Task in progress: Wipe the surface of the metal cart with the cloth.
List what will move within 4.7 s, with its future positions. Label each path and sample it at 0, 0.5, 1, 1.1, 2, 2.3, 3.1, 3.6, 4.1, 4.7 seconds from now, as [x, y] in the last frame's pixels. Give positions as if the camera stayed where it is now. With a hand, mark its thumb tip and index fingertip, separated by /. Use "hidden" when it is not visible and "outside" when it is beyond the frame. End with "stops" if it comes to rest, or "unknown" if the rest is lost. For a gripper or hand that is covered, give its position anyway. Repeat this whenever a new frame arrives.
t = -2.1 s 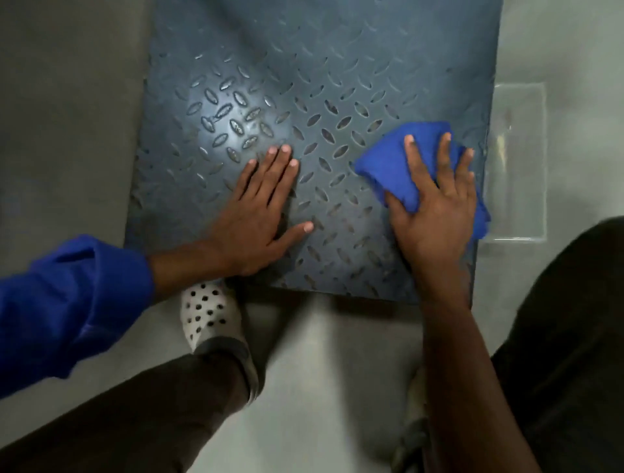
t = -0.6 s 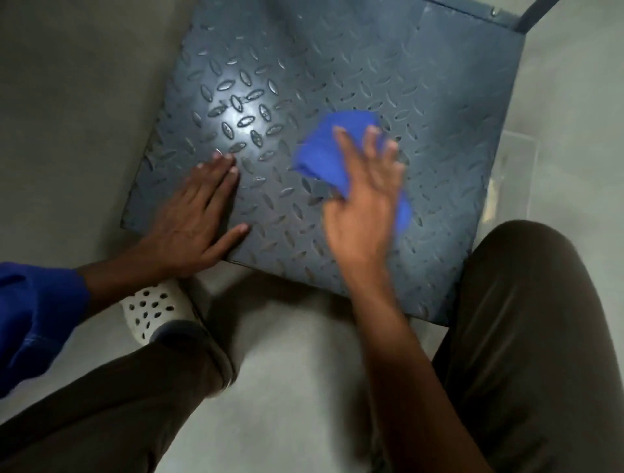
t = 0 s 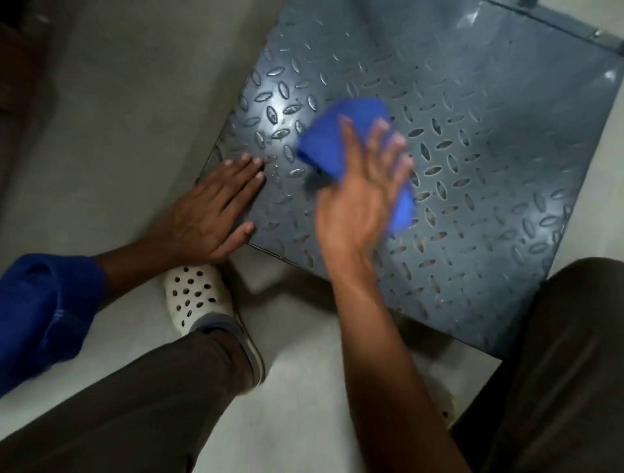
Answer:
blue cloth: [351, 154] [192, 106] [509, 238] [528, 247] [481, 267] [390, 304] [349, 248] [319, 217] [288, 223] [321, 224]
left hand: [255, 211]/[255, 162] [246, 210]/[243, 181] [378, 274]/[382, 216] [398, 274]/[400, 211] [400, 268]/[414, 213] [372, 273]/[388, 205] [310, 241]/[312, 196] [287, 234]/[282, 196] [265, 252]/[251, 216] [236, 227]/[249, 195]
right hand: [343, 181]/[357, 125] [195, 120]/[174, 81] [498, 280]/[520, 215] [509, 262]/[542, 218] [474, 317]/[496, 267] [377, 331]/[385, 279] [346, 267]/[353, 217] [340, 257]/[336, 199] [300, 241]/[288, 195] [305, 245]/[318, 198]

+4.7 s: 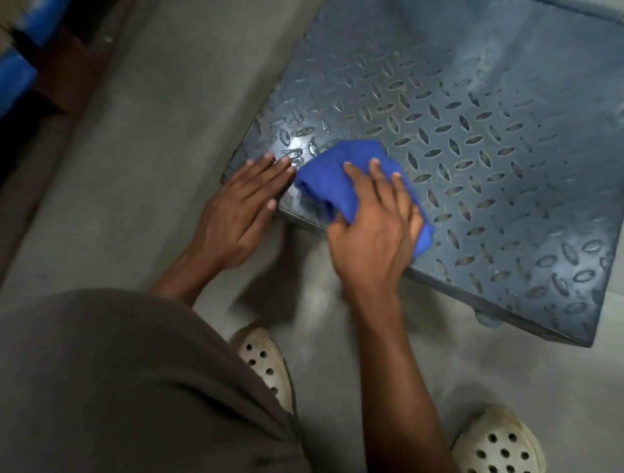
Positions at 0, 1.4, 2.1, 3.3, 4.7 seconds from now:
blue cloth: [359, 190] [304, 155] [297, 175] [427, 215] [588, 186]
left hand: [271, 194]/[285, 163] [314, 82]/[344, 59] [309, 76]/[333, 48] [355, 174]/[350, 132] [511, 140]/[503, 91]
right hand: [341, 213]/[356, 162] [315, 186]/[307, 130] [316, 216]/[304, 156] [382, 197]/[410, 163] [557, 155]/[611, 136]

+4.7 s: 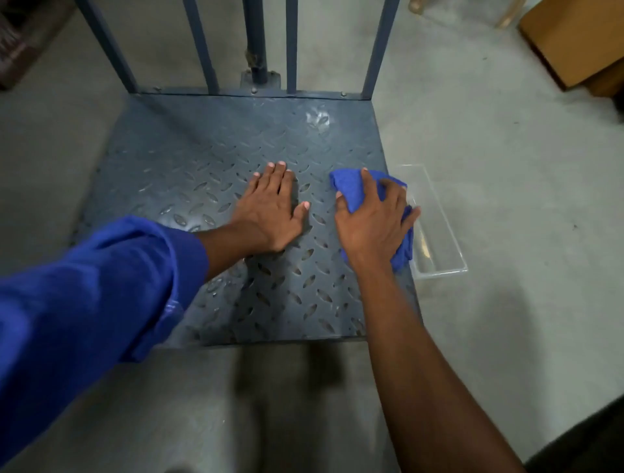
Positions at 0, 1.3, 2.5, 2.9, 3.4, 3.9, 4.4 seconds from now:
blue cloth: [372, 207] [369, 143] [379, 206] [387, 247] [395, 280] [399, 293] [415, 296]
left hand: [307, 195]/[287, 162] [344, 126]/[338, 104] [344, 177]/[339, 150] [342, 219]/[335, 186] [350, 233]/[345, 196] [366, 252]/[367, 214] [370, 256]/[371, 217]
right hand: [342, 194]/[367, 170] [370, 138]/[384, 134] [387, 194]/[399, 173] [394, 249]/[410, 222] [404, 282]/[420, 253] [397, 299]/[405, 280] [431, 293]/[429, 282]

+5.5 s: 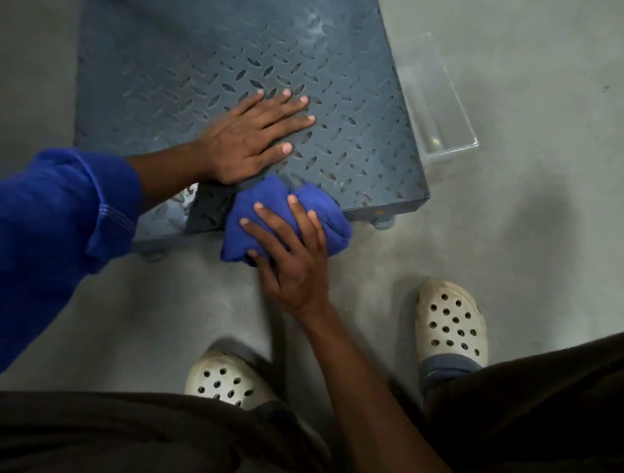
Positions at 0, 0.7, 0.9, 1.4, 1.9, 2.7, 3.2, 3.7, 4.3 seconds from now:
blue cloth: [285, 220] [349, 204] [246, 219] [230, 225] [266, 212] [196, 160] [180, 222] [203, 210] [202, 211]
left hand: [294, 142]/[312, 110] [234, 153]/[246, 105] [230, 154]/[239, 106] [214, 155]/[221, 105] [162, 199]/[156, 161] [256, 262]/[208, 227] [311, 259]/[282, 221] [306, 258]/[276, 222] [305, 259]/[271, 226]
right hand: [255, 239]/[250, 213] [314, 207]/[326, 181] [213, 232]/[211, 201] [202, 245]/[186, 218] [248, 234]/[235, 204] [202, 190]/[163, 164] [203, 252]/[167, 259] [229, 236]/[198, 249] [220, 242]/[207, 246]

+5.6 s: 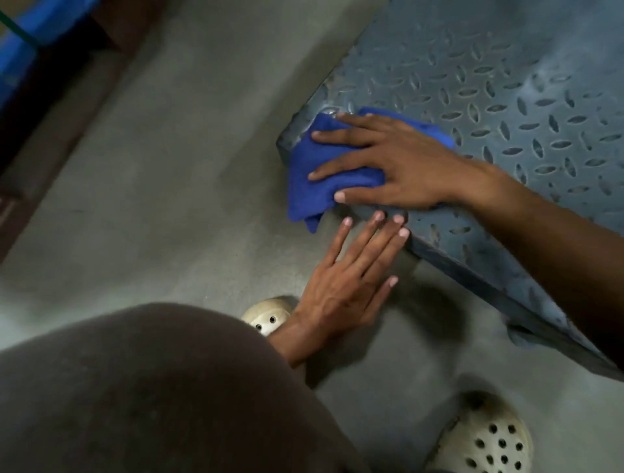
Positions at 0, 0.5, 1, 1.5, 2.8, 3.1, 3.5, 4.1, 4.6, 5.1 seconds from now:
blue cloth: [349, 161] [310, 150] [307, 152] [307, 152] [359, 75] [367, 72] [376, 54] outside outside outside
left hand: [390, 267]/[390, 220] [350, 248]/[367, 207] [329, 247]/[354, 197] [355, 255]/[355, 203] [334, 139]/[340, 108] [345, 122]/[356, 92] [351, 120]/[360, 83] [378, 106]/[382, 57] [414, 66]/[412, 19] [418, 63]/[415, 17]
right hand: [339, 192]/[313, 169] [284, 179]/[273, 155] [287, 174]/[278, 156] [284, 179]/[273, 170] [344, 74]/[330, 53] [351, 71]/[338, 50] [364, 49]/[353, 31] outside outside outside

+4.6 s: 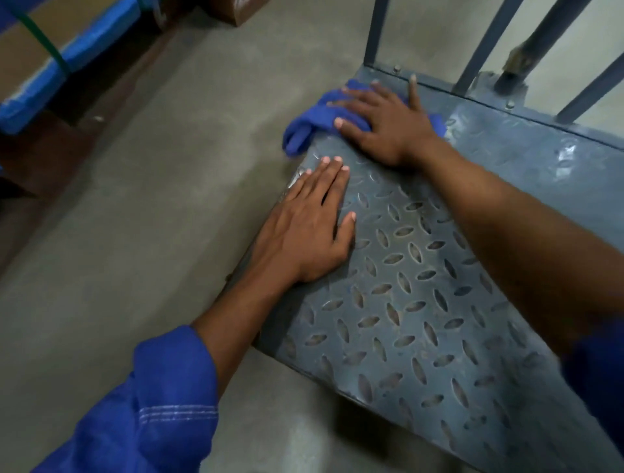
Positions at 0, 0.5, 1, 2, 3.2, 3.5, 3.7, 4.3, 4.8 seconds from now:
blue cloth: [353, 117] [353, 104] [360, 92] [353, 210] [424, 310] [429, 314] [446, 326] [448, 363] [420, 329]
left hand: [350, 209]/[339, 162] [353, 207]/[343, 161] [354, 207]/[344, 161] [310, 277]/[306, 250] [317, 298]/[300, 243] [318, 304]/[303, 240] [321, 307]/[301, 244] [321, 308]/[301, 251] [335, 308]/[335, 262]
right hand: [337, 119]/[332, 98] [333, 101]/[335, 93] [353, 78]/[354, 68] [376, 194]/[354, 210] [421, 309]/[374, 266] [433, 277]/[413, 284] [453, 303]/[408, 268] [437, 345]/[435, 307] [403, 309]/[413, 239]

